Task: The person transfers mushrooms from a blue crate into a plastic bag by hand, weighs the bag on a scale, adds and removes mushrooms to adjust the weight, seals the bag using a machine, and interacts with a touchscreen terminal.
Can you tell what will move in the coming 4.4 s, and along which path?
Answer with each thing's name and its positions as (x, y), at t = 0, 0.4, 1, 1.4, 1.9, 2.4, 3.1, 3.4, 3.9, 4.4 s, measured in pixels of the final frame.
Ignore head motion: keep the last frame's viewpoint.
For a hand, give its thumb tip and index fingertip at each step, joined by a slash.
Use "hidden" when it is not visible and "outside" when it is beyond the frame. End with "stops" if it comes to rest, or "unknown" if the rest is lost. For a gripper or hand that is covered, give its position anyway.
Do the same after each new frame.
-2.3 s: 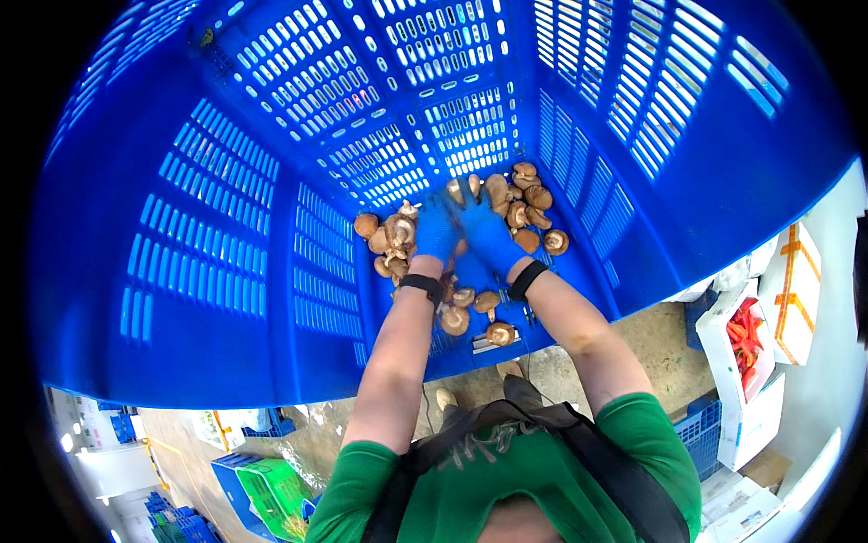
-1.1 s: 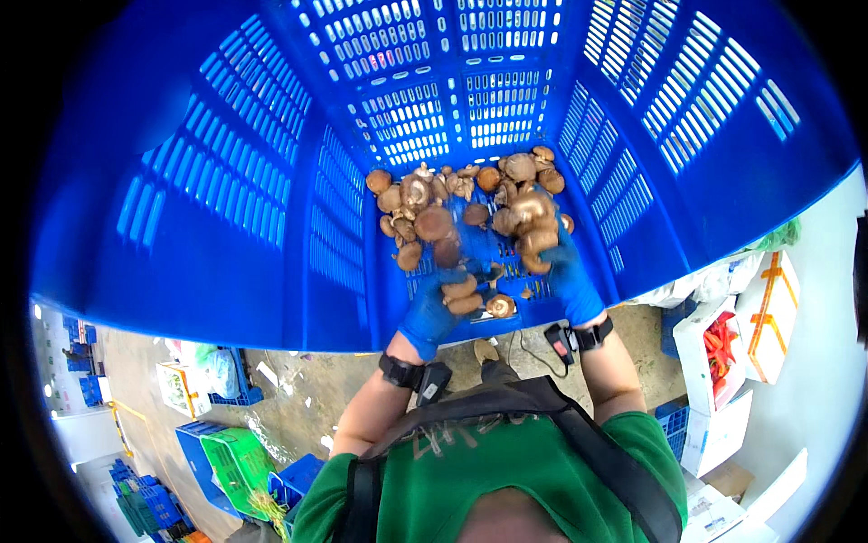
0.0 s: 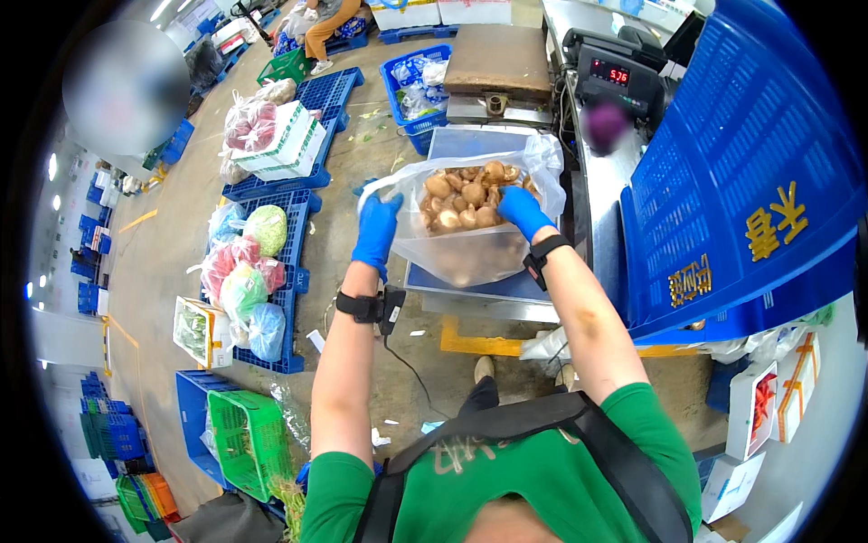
clear plastic bag of mushrooms: (468, 210) (453, 210) (499, 236) stops
a few brown mushrooms: hidden (413, 197) (512, 300) (713, 340) hidden hidden hidden hidden hidden hidden
handful of brown mushrooms: hidden hidden hidden hidden hidden hidden hidden (639, 172) (670, 306) (637, 308)
left hand: (401, 198)/(383, 181) (413, 230)/(381, 201) (432, 285)/(437, 268) (559, 366)/(563, 350) (677, 379)/(678, 362) (683, 250)/(669, 218) (636, 203)/(632, 180) (661, 173)/(635, 168) (673, 284)/(671, 278) (642, 288)/(635, 278)
right hand: (491, 199)/(494, 188) (406, 218)/(409, 216) (517, 302)/(528, 287) (720, 332)/(711, 343) (678, 212)/(679, 202) (654, 201)/(651, 196) (691, 225)/(694, 209) (682, 212)/(684, 207) (636, 197)/(630, 184) (624, 205)/(625, 205)

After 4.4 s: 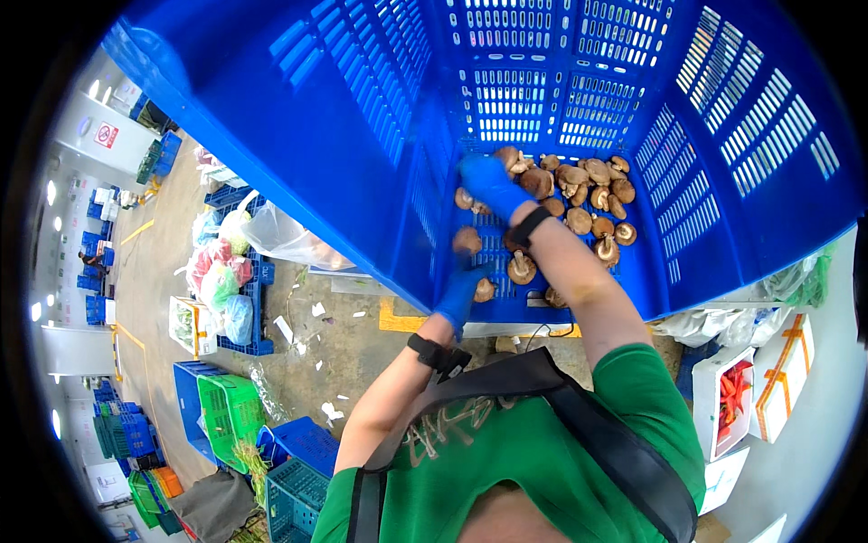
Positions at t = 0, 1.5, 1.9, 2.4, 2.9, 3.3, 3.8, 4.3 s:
handful of brown mushrooms: (481, 288) (502, 266) (521, 262) (362, 341) (305, 222) hidden hidden hidden
pair of brown mushrooms: hidden hidden hidden (562, 339) (344, 305) (304, 223) (281, 225) hidden
left hand: (483, 265)/(481, 255) (497, 259)/(500, 242) (524, 255)/(529, 237) (349, 337)/(382, 313) (298, 215)/(313, 207) (250, 290)/(262, 283) (242, 314)/(252, 307) (309, 304)/(322, 299)
right hand: (469, 180)/(473, 179) (494, 241)/(491, 220) (593, 180)/(588, 158) (566, 325)/(562, 311) (364, 299)/(363, 302) (312, 209)/(309, 211) (307, 237)/(308, 231) (525, 373)/(529, 353)

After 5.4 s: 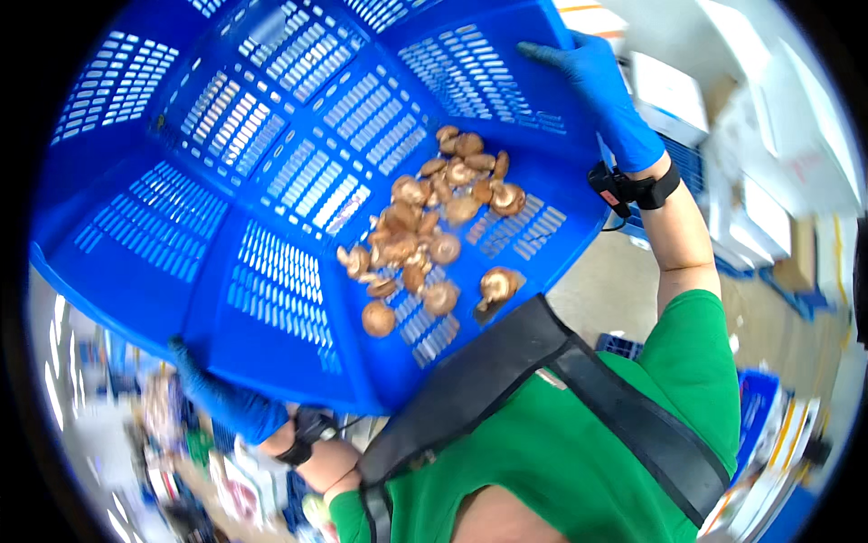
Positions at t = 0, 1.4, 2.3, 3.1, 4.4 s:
large blue plastic crate: (332, 190) (634, 180) (667, 137) stops
left hand: (176, 349)/(189, 321) (597, 156)/(594, 154) (505, 412)/(506, 414) (398, 275)/(402, 275) (270, 440)/(273, 422)
right hand: (523, 48)/(522, 46) (674, 204)/(679, 201) (420, 111)/(417, 108) (274, 116)/(268, 114) (316, 359)/(318, 363)

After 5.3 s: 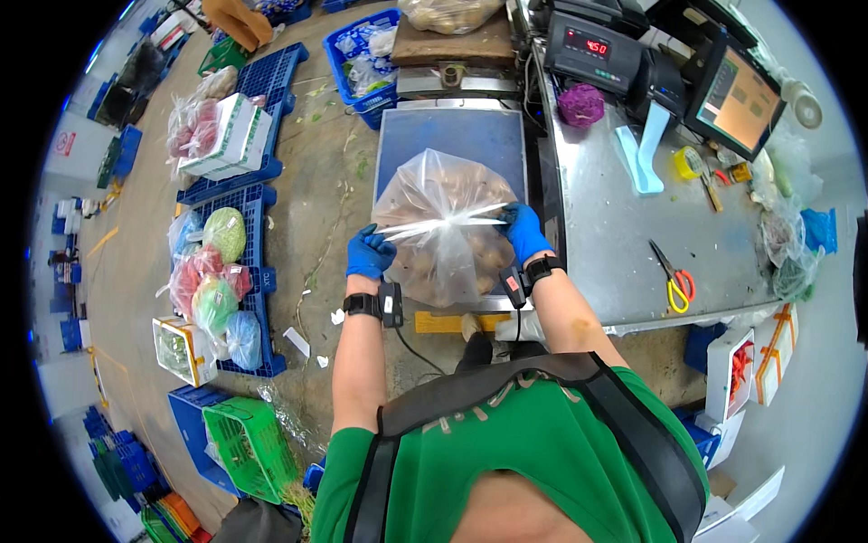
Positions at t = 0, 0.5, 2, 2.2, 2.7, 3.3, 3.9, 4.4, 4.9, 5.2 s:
clear plastic bag of mushrooms: (446, 228) (466, 232) (453, 226) stops
white printed label: hidden hidden hidden hidden hidden (644, 113) (568, 152) (484, 201) stops
left hand: (369, 228)/(367, 233) (444, 249)/(454, 247) (647, 132)/(629, 122) (647, 124)/(632, 115) (635, 121)/(634, 113) (637, 131)/(629, 117) (507, 324)/(501, 314) (474, 346)/(469, 335) (516, 294)/(507, 288) (512, 294)/(500, 288)
right hand: (511, 204)/(505, 205) (432, 226)/(419, 223) (684, 141)/(682, 140) (676, 124)/(674, 122) (640, 112)/(638, 109) (647, 109)/(646, 106) (497, 183)/(493, 177) (559, 223)/(542, 213) (693, 122)/(694, 115) (694, 141)/(696, 134)

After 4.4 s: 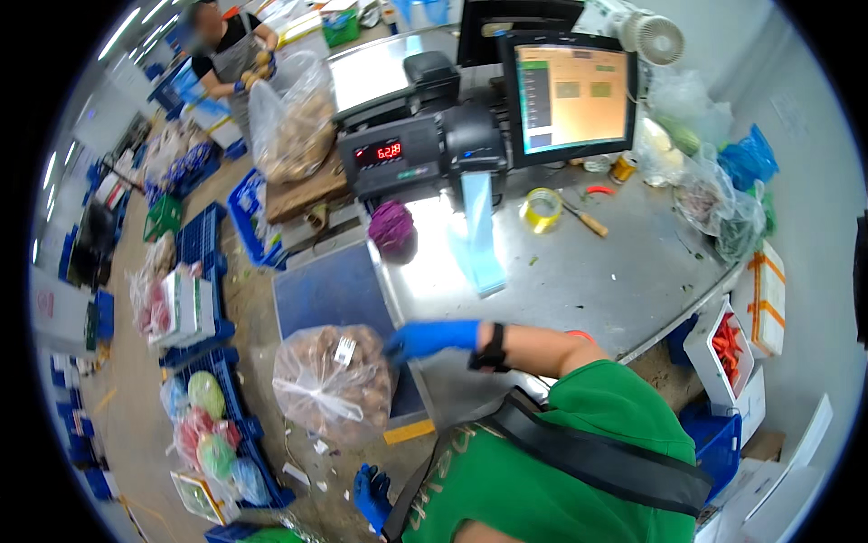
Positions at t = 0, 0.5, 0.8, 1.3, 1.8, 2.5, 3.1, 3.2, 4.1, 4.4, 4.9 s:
clear plastic bag of mushrooms: (334, 380) (334, 380) (334, 380) (334, 380) (334, 380) (334, 380) (334, 380) (334, 380) (337, 396) (326, 424) (232, 425)
left hand: (363, 477)/(363, 466) (373, 436)/(374, 428) (372, 435)/(371, 428) (364, 434)/(362, 428) (391, 449)/(389, 445) (386, 446)/(383, 439) (381, 446)/(378, 437) (379, 444)/(376, 434) (335, 437)/(340, 434) (314, 475)/(323, 479) (217, 453)/(226, 460)
right hand: (397, 362)/(386, 353) (537, 162)/(535, 153) (542, 187)/(541, 177) (556, 163)/(558, 158) (545, 159)/(544, 153) (541, 166)/(538, 161) (543, 162)/(541, 155) (544, 170)/(542, 157) (375, 422)/(386, 383) (350, 445)/(351, 428) (240, 448)/(243, 451)

